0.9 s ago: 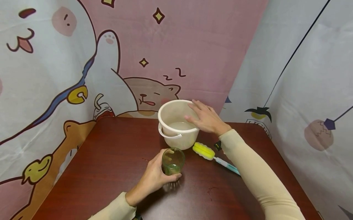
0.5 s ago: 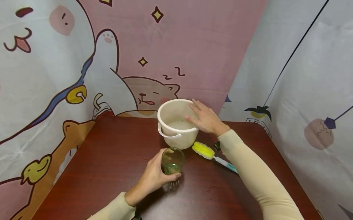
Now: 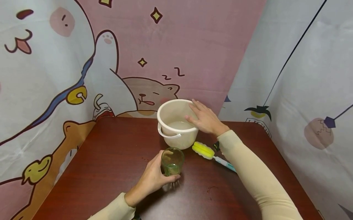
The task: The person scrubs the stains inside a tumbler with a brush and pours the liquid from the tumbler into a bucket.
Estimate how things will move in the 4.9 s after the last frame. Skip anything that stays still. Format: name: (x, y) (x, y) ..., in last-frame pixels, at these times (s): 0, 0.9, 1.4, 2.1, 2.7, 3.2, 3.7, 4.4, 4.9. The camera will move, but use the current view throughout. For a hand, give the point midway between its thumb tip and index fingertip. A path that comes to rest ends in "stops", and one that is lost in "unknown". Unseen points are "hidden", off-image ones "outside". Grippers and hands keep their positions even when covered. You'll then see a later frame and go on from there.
green glass tumbler: (173, 163) (171, 163) (166, 152) (155, 128) (155, 113) (158, 108) (159, 104) stops
left hand: (180, 165) (179, 164) (174, 152) (163, 129) (160, 115) (162, 110) (163, 105) (165, 102) (166, 102)

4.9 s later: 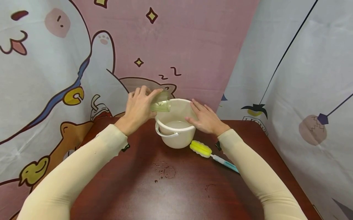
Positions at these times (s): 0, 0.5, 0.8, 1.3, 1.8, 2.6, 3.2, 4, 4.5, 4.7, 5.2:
green glass tumbler: (157, 101) (158, 101) (159, 102) (159, 103) (161, 105) (160, 105) (157, 104) (148, 125) (151, 144) (154, 150) (162, 158)
left hand: (163, 101) (164, 101) (164, 101) (165, 102) (167, 102) (165, 101) (162, 104) (153, 125) (157, 143) (161, 149) (170, 159)

